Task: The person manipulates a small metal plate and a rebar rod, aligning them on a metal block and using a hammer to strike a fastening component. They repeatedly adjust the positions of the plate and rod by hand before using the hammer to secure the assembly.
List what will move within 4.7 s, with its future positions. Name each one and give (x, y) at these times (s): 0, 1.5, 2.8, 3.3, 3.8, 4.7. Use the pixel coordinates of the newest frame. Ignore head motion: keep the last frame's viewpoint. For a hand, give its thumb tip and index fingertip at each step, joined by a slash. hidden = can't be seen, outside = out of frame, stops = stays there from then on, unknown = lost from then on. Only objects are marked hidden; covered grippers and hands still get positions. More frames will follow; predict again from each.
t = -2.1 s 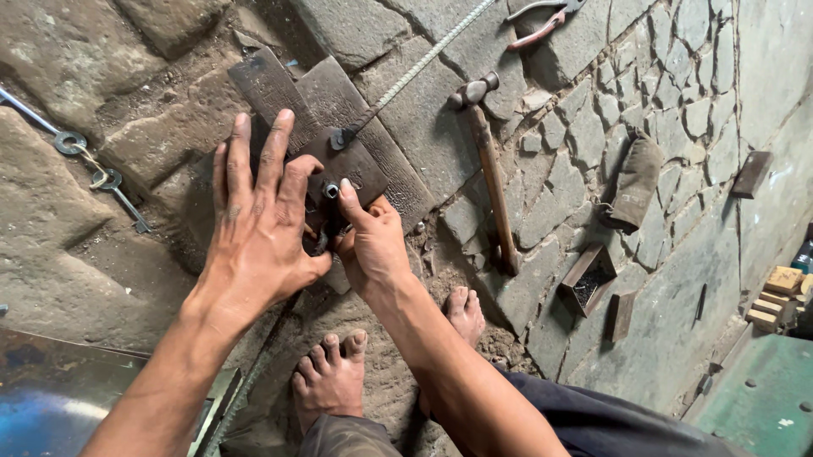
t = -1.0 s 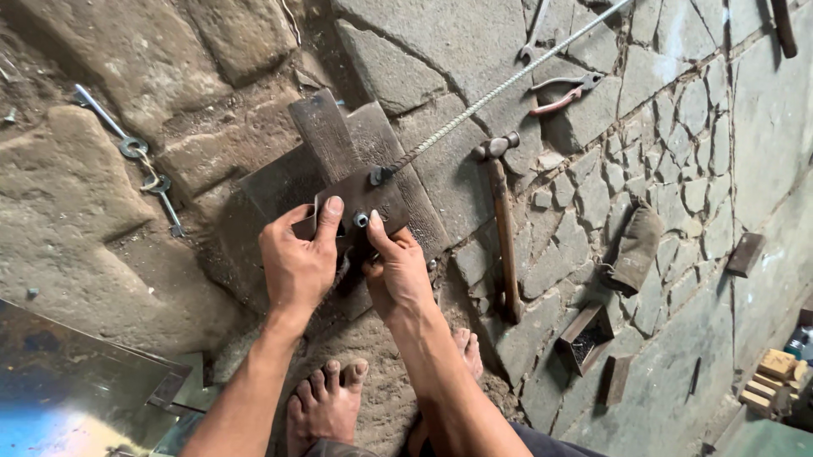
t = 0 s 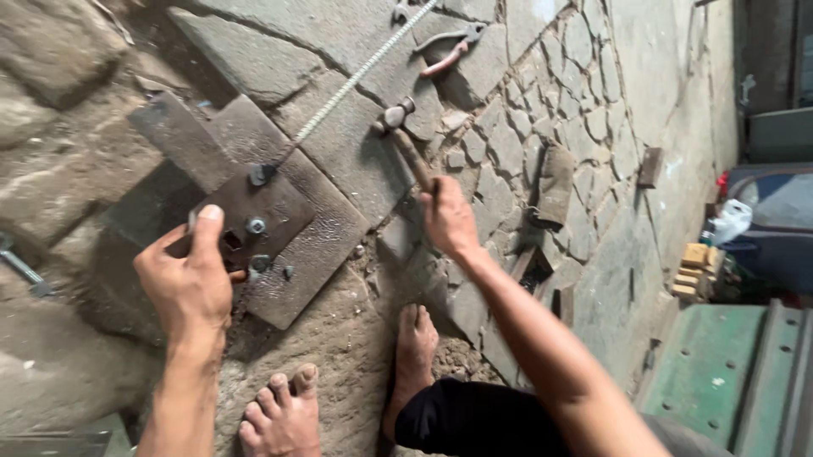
ball-peen hammer with wooden handle: (419, 171) (340, 223) (336, 234) (379, 225) (336, 214) (333, 224)
left hand: (210, 207)/(218, 218) (208, 181)/(228, 221) (209, 177)/(215, 212) (208, 177)/(226, 224) (203, 174)/(214, 209) (198, 170)/(205, 204)
right hand: (422, 187)/(430, 175) (380, 262)/(369, 226) (382, 262)/(373, 231) (388, 259)/(382, 231) (378, 256)/(366, 219) (381, 257)/(368, 222)

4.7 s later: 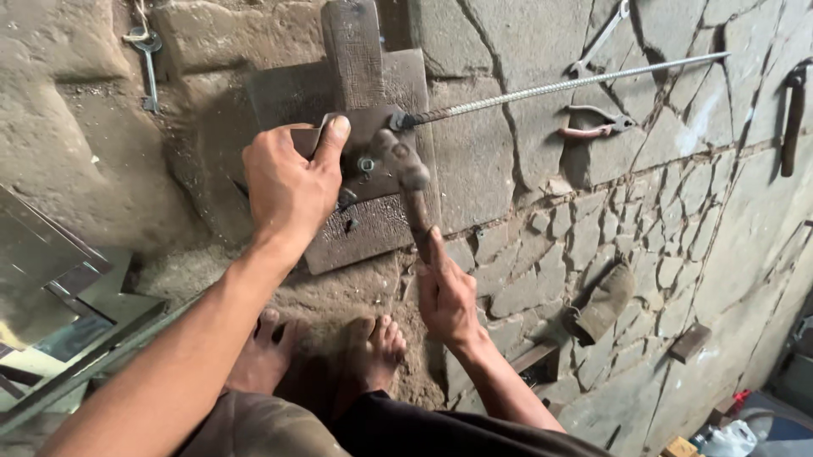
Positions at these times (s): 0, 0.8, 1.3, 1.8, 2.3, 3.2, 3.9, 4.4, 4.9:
ball-peen hammer with wooden handle: (417, 213) (457, 237) (438, 217) (418, 204) (453, 241) (418, 213) (436, 212) (419, 207) (429, 224)
left hand: (358, 89)/(335, 124) (359, 88)/(327, 122) (357, 95)/(330, 136) (358, 87)/(340, 128) (358, 84)/(337, 134) (362, 80)/(334, 129) (361, 80)/(332, 131) (359, 82)/(339, 132) (364, 71)/(333, 126)
right hand: (432, 271)/(443, 231) (443, 268)/(446, 236) (445, 269)/(454, 235) (443, 266)/(448, 228) (452, 270)/(454, 237) (451, 266)/(459, 230) (442, 262)/(455, 227) (441, 255)/(439, 221) (440, 259)/(446, 223)

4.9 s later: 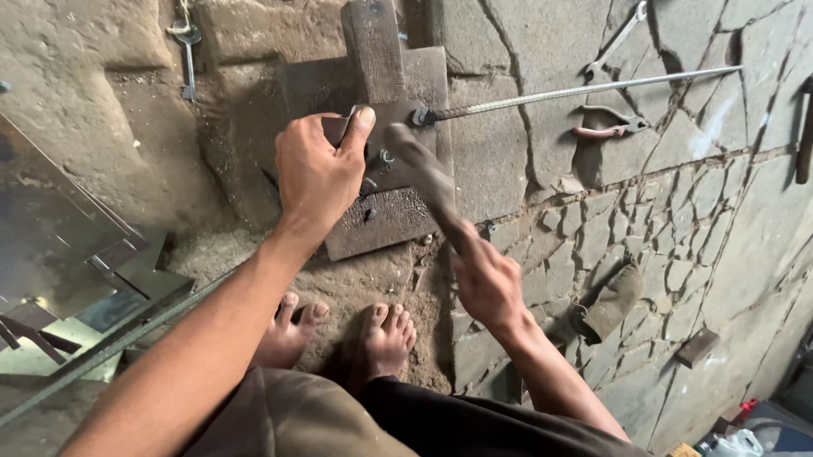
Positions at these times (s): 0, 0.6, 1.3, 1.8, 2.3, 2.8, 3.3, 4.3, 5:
metal plate with attached rebar rods: (385, 151) (384, 152) (386, 150) (384, 155) (390, 150) (393, 153) (393, 150) (424, 163) (467, 263)
ball-peen hammer with wooden handle: (446, 216) (438, 206) (434, 196) (432, 204) (464, 225) (443, 190) (439, 200) (548, 250) (548, 250)
left hand: (397, 62)/(362, 115) (399, 61)/(359, 103) (398, 64)/(365, 115) (396, 69)/(365, 119) (397, 70)/(366, 128) (398, 77)/(368, 146) (394, 77)/(363, 116) (375, 181)/(407, 125) (378, 281)/(435, 214)
right hand: (455, 251)/(463, 215) (465, 251)/(473, 217) (460, 248)/(465, 211) (458, 251)/(465, 215) (468, 253)/(478, 217) (456, 244)/(464, 204) (459, 254)/(469, 217) (558, 51)/(532, 10) (642, 141)/(664, 114)

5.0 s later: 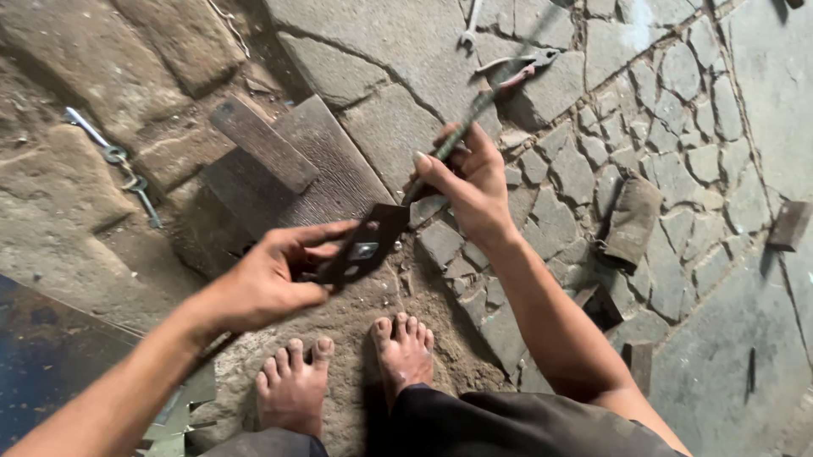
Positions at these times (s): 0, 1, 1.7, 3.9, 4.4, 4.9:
metal plate with attached rebar rods: (365, 246) (361, 228) (404, 235) hidden hidden (391, 224)
flat rectangular steel bar: (264, 146) (264, 146) (281, 162) (284, 182) stops
left hand: (331, 296)/(361, 222) (348, 257)/(347, 227) (294, 193)/(333, 129) (121, 445)/(109, 440) outside (58, 451)/(33, 438)
right hand: (368, 95)/(392, 65) (377, 121)/(367, 118) (413, 244)/(402, 228) unknown

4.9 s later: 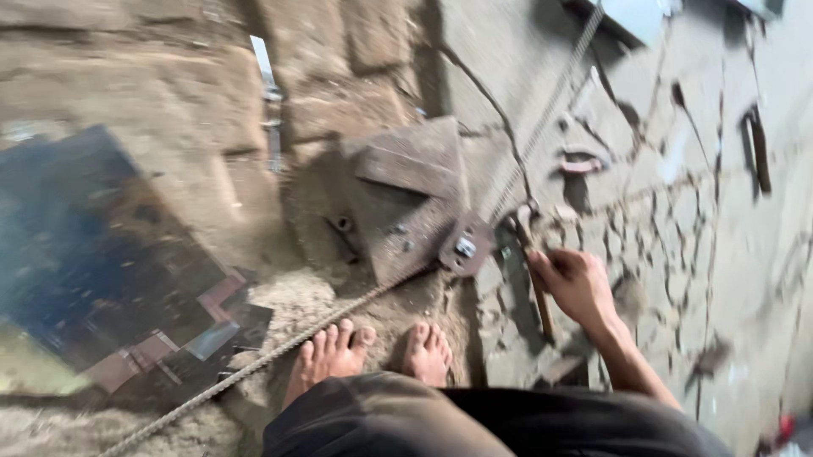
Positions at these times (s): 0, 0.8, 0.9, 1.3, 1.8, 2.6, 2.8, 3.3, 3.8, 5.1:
metal plate with attached rebar rods: (465, 245) (465, 245) (465, 245) (465, 245) (465, 245) (465, 245) (465, 245) (453, 236) (437, 212) (462, 202)
steel punch: outside (393, 252) (388, 253) (372, 258) (353, 264) (414, 229) (422, 240) (424, 217) (412, 193) (482, 197)
small metal tube: hidden hidden hidden (442, 401) (479, 297) (442, 195) (442, 195) (442, 195) hidden hidden
left hand: (73, 354)/(48, 332) (407, 254)/(408, 236) (426, 282)/(450, 280) (338, 326)/(328, 326) (345, 282)/(330, 266) (420, 244)/(409, 235) (428, 255)/(413, 246) (431, 237)/(423, 231) (418, 210)/(408, 207) (452, 185)/(477, 187)
right hand: (528, 248)/(539, 269) (443, 355)/(440, 353) (435, 369)/(433, 366) (451, 377)/(455, 372) (485, 289)/(496, 276) (464, 193)/(494, 159) (479, 246)/(490, 233) (468, 258)/(469, 246) (459, 222)/(459, 210) (501, 170)/(501, 141)

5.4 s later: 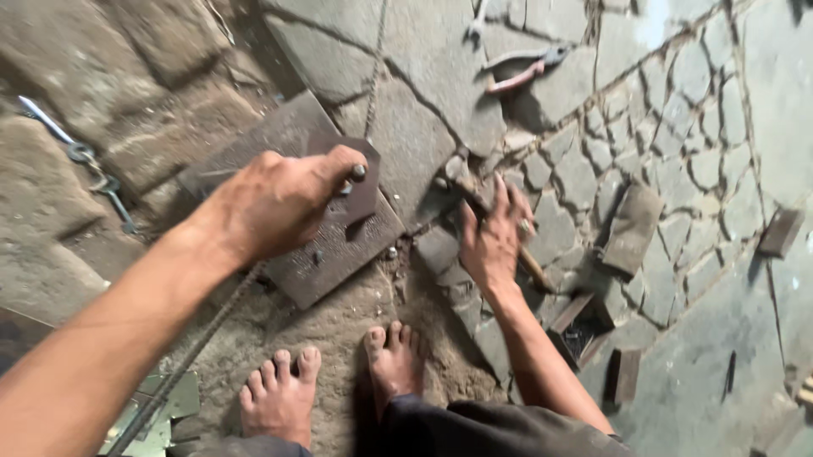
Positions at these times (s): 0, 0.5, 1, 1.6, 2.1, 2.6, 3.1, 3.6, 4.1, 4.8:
metal plate with attached rebar rods: (352, 185) (352, 185) (352, 185) (352, 185) (337, 189) (332, 185) (336, 182) (335, 179) (187, 127) (243, 194)
ball-peen hammer with wooden handle: (493, 222) (487, 241) (456, 210) (469, 262) (453, 287) stops
steel punch: (356, 173) (346, 171) (343, 172) (344, 181) (332, 171) (332, 153) (389, 156) (414, 293) (420, 299) (420, 299)
left hand: (323, 166)/(353, 159) (330, 168)/(354, 149) (324, 182)/(349, 152) (358, 189)/(355, 145) (366, 227)/(303, 124) (371, 222)/(303, 111) (384, 219)/(303, 94) (318, 191)/(330, 157) (145, 138)/(193, 166) (211, 201)/(245, 216)
right hand: (450, 174)/(492, 125) (519, 308)/(525, 265) (490, 299)/(479, 232) (470, 287)/(470, 238) (286, 149)/(279, 133) (263, 146)/(260, 130) (392, 75)/(389, 78) (403, 297)/(428, 290) (411, 255)/(420, 247) (567, 311)/(584, 309)

